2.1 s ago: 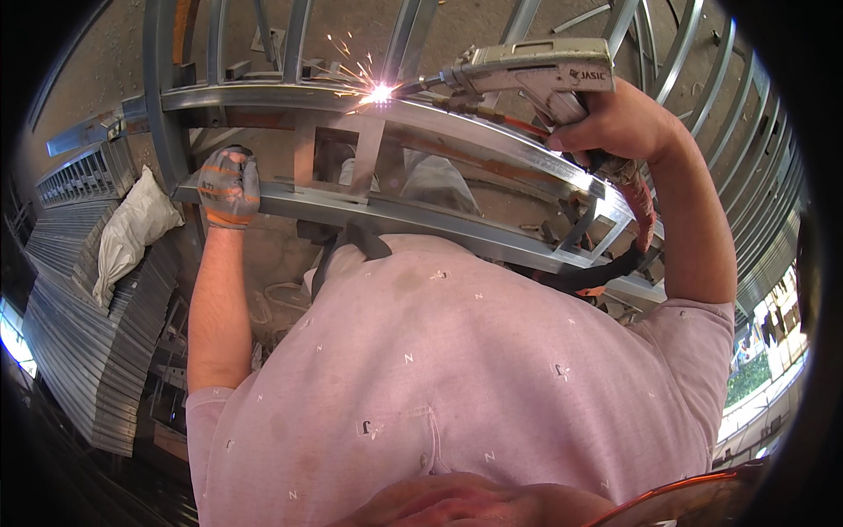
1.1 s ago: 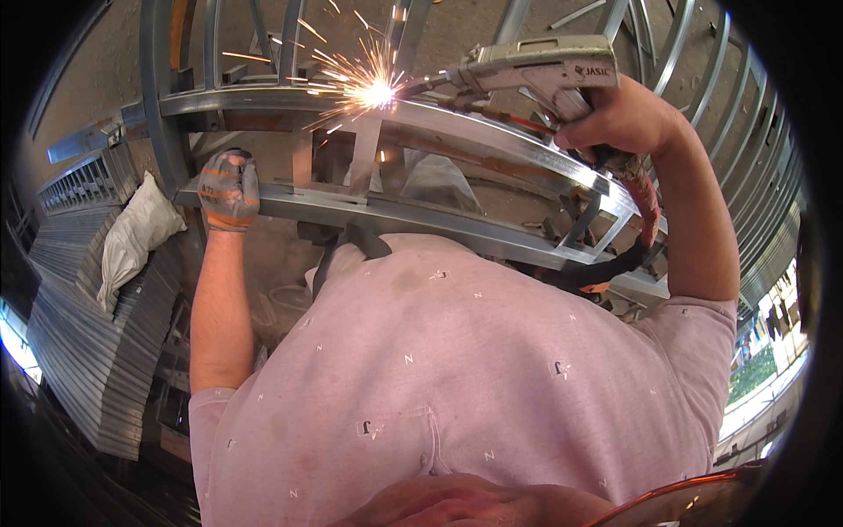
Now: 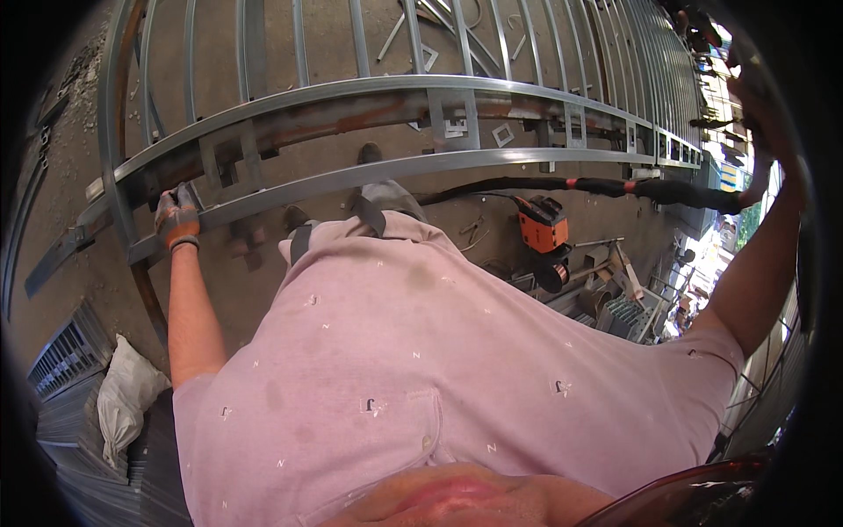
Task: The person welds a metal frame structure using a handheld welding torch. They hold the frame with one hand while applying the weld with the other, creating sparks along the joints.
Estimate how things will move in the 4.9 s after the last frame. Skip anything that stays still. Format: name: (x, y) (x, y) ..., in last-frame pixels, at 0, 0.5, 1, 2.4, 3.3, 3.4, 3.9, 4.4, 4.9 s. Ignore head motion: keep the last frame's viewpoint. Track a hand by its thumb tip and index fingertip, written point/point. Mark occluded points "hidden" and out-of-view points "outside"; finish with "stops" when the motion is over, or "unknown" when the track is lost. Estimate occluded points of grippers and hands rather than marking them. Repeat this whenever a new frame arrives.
JASIC handheld welding torch: (738, 59) outside (359, 7) (355, 23) (363, 23) (363, 22) (362, 16) (360, 23) (361, 24)
left hand: (179, 184)/(174, 191) (168, 212)/(166, 221) (171, 226)/(169, 231) stops
right hand: (720, 89)/(719, 67) outside (382, 26)/(384, 27) (380, 42)/(381, 41) (388, 40)/(385, 41) (388, 40)/(384, 41) (388, 34)/(385, 35) (383, 42)/(382, 42) (384, 41)/(382, 43)

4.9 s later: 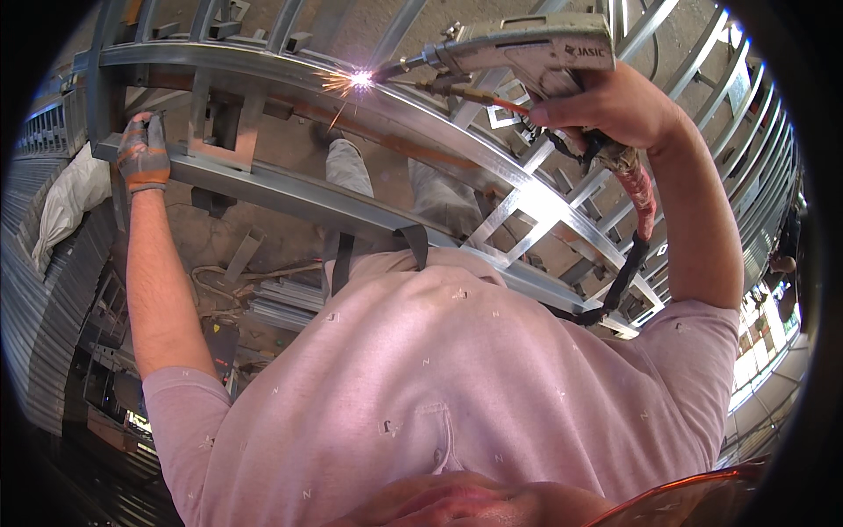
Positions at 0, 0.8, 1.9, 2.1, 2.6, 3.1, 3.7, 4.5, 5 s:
JASIC handheld welding torch: (535, 54) (534, 55) (540, 61) (540, 61) (538, 62) (541, 60) (541, 74) (541, 77) (569, 77)
right hand: (534, 114)/(532, 100) (534, 117)/(538, 109) (538, 125)/(532, 107) (539, 125)/(531, 105) (536, 126)/(529, 103) (539, 126)/(531, 102) (538, 140)/(534, 109) (536, 142)/(533, 107) (552, 138)/(553, 120)

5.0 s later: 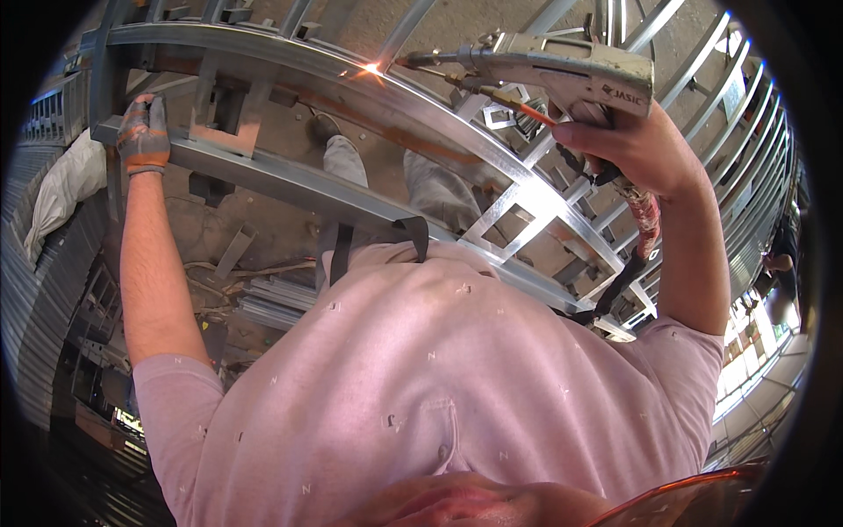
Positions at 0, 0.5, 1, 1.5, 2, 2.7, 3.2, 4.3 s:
JASIC handheld welding torch: (572, 75) (553, 94) (536, 130) (523, 143) (529, 144) (524, 140) (524, 140) (572, 138)
right hand: (555, 133)/(555, 117) (532, 146)/(531, 115) (519, 171)/(518, 138) (507, 180)/(510, 157) (512, 180)/(516, 164) (509, 178)/(512, 162) (511, 178)/(514, 162) (553, 187)/(555, 149)

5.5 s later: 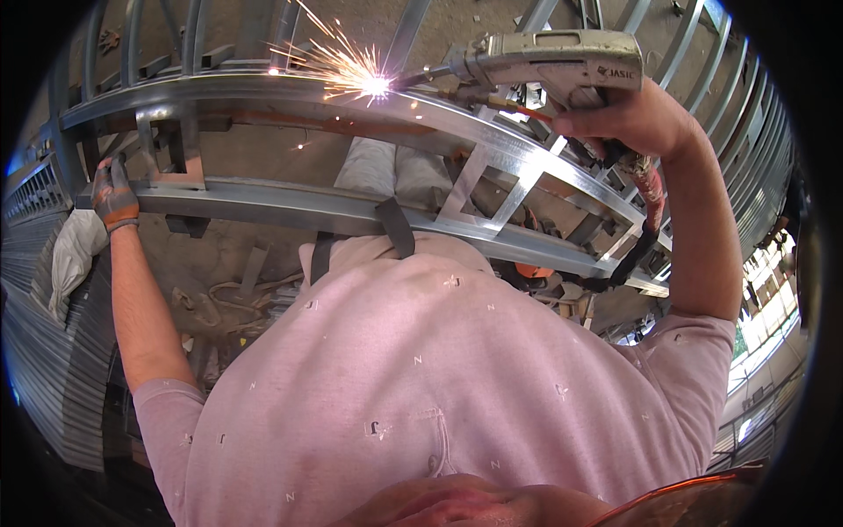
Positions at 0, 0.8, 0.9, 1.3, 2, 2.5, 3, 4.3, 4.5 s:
JASIC handheld welding torch: (560, 67) (563, 68) (565, 69) (568, 67) (619, 121) (618, 116) (618, 118) (661, 161) (659, 155)
left hand: (113, 160)/(113, 156) (113, 160)/(111, 156) (112, 160)/(110, 156) (112, 160)/(110, 156) (107, 162)/(104, 158) (105, 162)/(104, 159) (106, 162)/(103, 158) (206, 171)/(200, 162) (289, 162)/(285, 156)
right hand: (556, 127)/(547, 103) (565, 132)/(556, 103) (567, 133)/(558, 104) (570, 133)/(560, 100) (616, 179)/(612, 150) (617, 177)/(610, 145) (621, 181)/(611, 141) (661, 215)/(655, 180) (658, 210)/(652, 177)

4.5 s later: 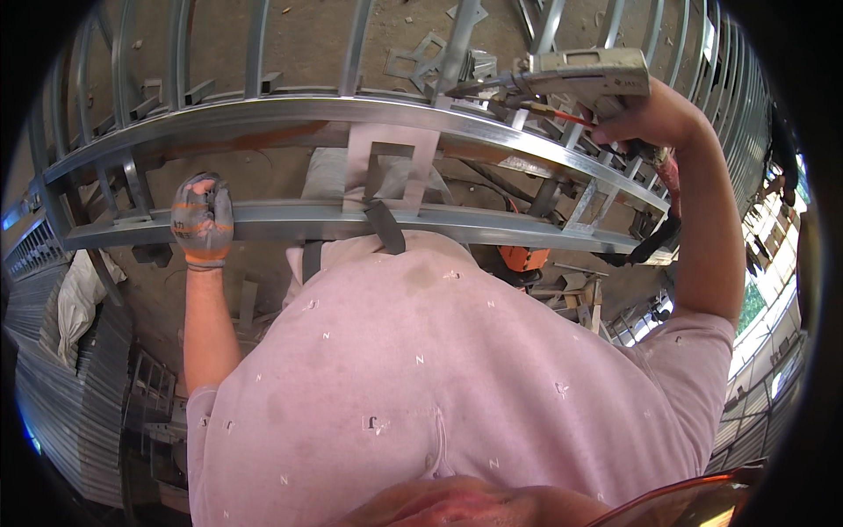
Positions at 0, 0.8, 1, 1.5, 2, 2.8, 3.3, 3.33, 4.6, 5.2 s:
JASIC handheld welding torch: (582, 78) (562, 69) (562, 69) (567, 72) (570, 73) (616, 113) (609, 108) (608, 109) (613, 114) (625, 120)
left hand: (214, 184)/(209, 179) (207, 183)/(202, 180) (206, 183)/(202, 180) (204, 185)/(200, 181) (202, 185)/(200, 182) (194, 187)/(193, 185) (191, 189)/(188, 189) (190, 189)/(188, 189) (192, 188)/(191, 185) (198, 185)/(195, 182)
right hand: (600, 139)/(585, 106) (586, 133)/(565, 97) (586, 133)/(565, 96) (590, 133)/(569, 99) (592, 133)/(571, 100) (632, 166)/(615, 132) (627, 163)/(611, 133) (627, 163)/(611, 133) (632, 166)/(615, 132) (641, 169)/(624, 135)

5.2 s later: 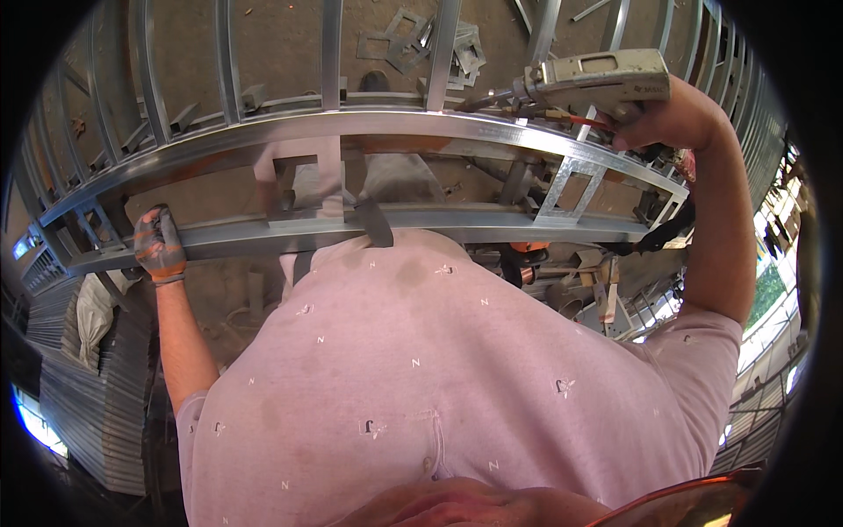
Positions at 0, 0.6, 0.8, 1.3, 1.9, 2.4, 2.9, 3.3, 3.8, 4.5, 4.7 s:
JASIC handheld welding torch: (599, 82) outside (205, 19) (137, 71) (151, 70) (153, 74) (156, 72) (158, 71) (155, 71) (279, 21) (427, 105)
left hand: (162, 212)/(160, 209) (174, 210)/(167, 209) (178, 212)/(168, 214) (183, 223)/(168, 221) (185, 224)/(171, 221) (183, 223)/(169, 221) (185, 223)/(171, 222) (185, 223)/(172, 221) (184, 223)/(171, 221) (187, 213)/(171, 218) (188, 203)/(174, 207)
right hand: (625, 146)/(601, 102) (380, 66)/(371, 27) (223, 94)/(244, 65) (150, 123)/(167, 103) (167, 122)/(179, 103) (168, 126)/(181, 103) (170, 127)/(184, 104) (172, 125)/(187, 105) (168, 126)/(184, 102) (286, 97)/(312, 63) (429, 170)/(438, 121)

